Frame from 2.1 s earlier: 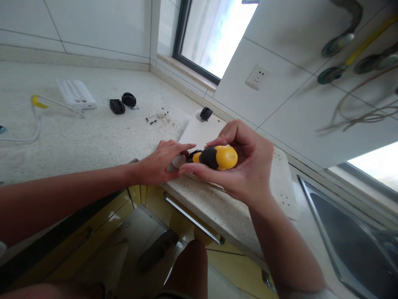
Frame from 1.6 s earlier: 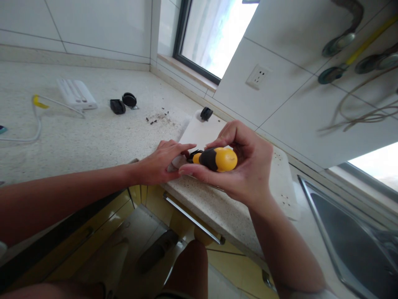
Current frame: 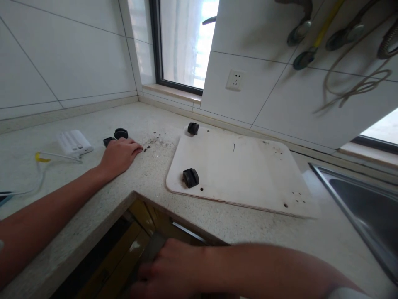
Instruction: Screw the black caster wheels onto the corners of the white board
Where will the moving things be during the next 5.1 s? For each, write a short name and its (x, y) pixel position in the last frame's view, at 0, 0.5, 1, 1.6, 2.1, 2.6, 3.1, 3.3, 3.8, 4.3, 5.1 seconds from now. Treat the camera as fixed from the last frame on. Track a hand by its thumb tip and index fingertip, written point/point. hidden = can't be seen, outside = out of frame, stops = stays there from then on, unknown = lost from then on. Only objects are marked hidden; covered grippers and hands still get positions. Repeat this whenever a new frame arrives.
yellow and black screwdriver: (213, 163) (220, 135) (220, 133) (219, 133) (238, 128) (204, 129) (205, 128) (210, 125) (198, 124) (197, 132) (184, 142)
black caster wheel: (191, 177) (191, 177) (191, 177) (191, 177) (191, 178) (184, 175) (183, 177) (183, 176) (184, 177) (185, 177) (192, 175)
small dark screw: hidden (158, 142) (160, 140) (161, 143) (186, 143) (188, 166) hidden hidden hidden hidden hidden
left hand: (141, 148)/(141, 150) (159, 140)/(153, 139) (165, 143)/(157, 139) (165, 144)/(156, 141) (190, 192)/(200, 179) (184, 180)/(186, 169) (181, 183)/(185, 166) (180, 183)/(186, 165) unknown
right hand: outside/(142, 289) (249, 117)/(242, 124) (251, 116)/(239, 123) (249, 111)/(235, 121) (267, 107)/(266, 113) (193, 108)/(202, 107) (192, 110)/(200, 114) (204, 104)/(203, 112) (208, 152)/(171, 105) (188, 114)/(170, 115) (181, 128)/(177, 122)

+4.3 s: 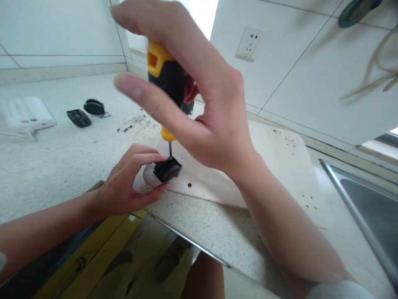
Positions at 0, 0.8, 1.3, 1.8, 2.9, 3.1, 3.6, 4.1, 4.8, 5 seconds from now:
yellow and black screwdriver: (167, 90) (140, 111) (122, 114) (163, 122) (168, 122) (163, 122) (169, 125) (164, 132) stops
left hand: (165, 178)/(166, 158) (165, 193)/(184, 195) (165, 198)/(181, 197) (165, 193)/(181, 190) (160, 192)/(174, 187) (159, 198)/(173, 192) (167, 205)/(180, 202) (168, 212)/(184, 210) (165, 211)/(183, 210) (166, 214)/(183, 210)

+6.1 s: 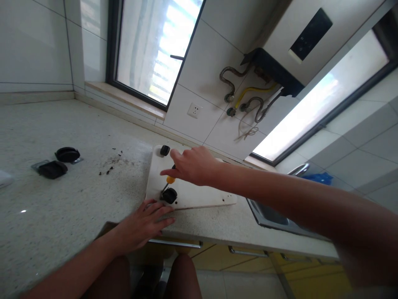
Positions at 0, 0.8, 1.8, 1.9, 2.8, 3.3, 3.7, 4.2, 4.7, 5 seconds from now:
right hand: (162, 175)/(174, 158) (171, 179)/(185, 168) (168, 190)/(174, 169) (163, 185)/(174, 166) (177, 184)/(172, 166) (173, 183)/(177, 170) stops

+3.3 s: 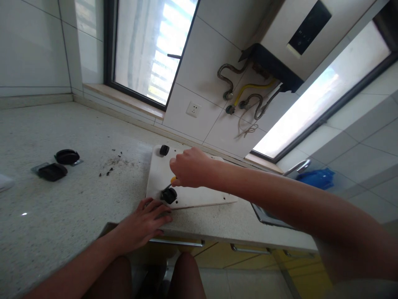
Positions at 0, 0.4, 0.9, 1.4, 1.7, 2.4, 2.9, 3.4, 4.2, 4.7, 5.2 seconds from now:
left hand: (165, 231)/(171, 221) (165, 231)/(170, 222) (165, 231)/(170, 222) (165, 231)/(169, 222) (164, 230)/(170, 222) (159, 223)/(168, 220) stops
right hand: (172, 182)/(177, 169) (172, 182)/(176, 169) (172, 182)/(176, 170) (171, 182)/(176, 170) (171, 181)/(175, 171) (171, 182)/(176, 165) (169, 183)/(172, 166) (169, 182)/(169, 167) (169, 185)/(170, 169) unknown

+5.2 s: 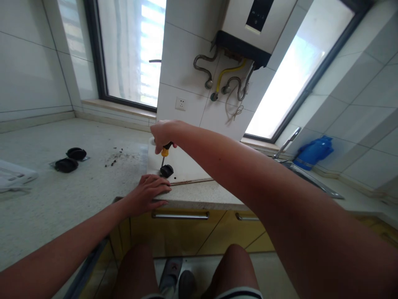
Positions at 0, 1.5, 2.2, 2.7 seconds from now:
yellow and black screwdriver: (165, 151) hidden (166, 152) (180, 142)

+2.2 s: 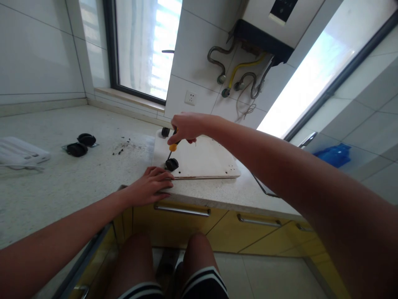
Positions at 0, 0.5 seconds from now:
yellow and black screwdriver: (173, 145) (188, 136)
right hand: (168, 143)/(180, 139) (184, 139)/(185, 142)

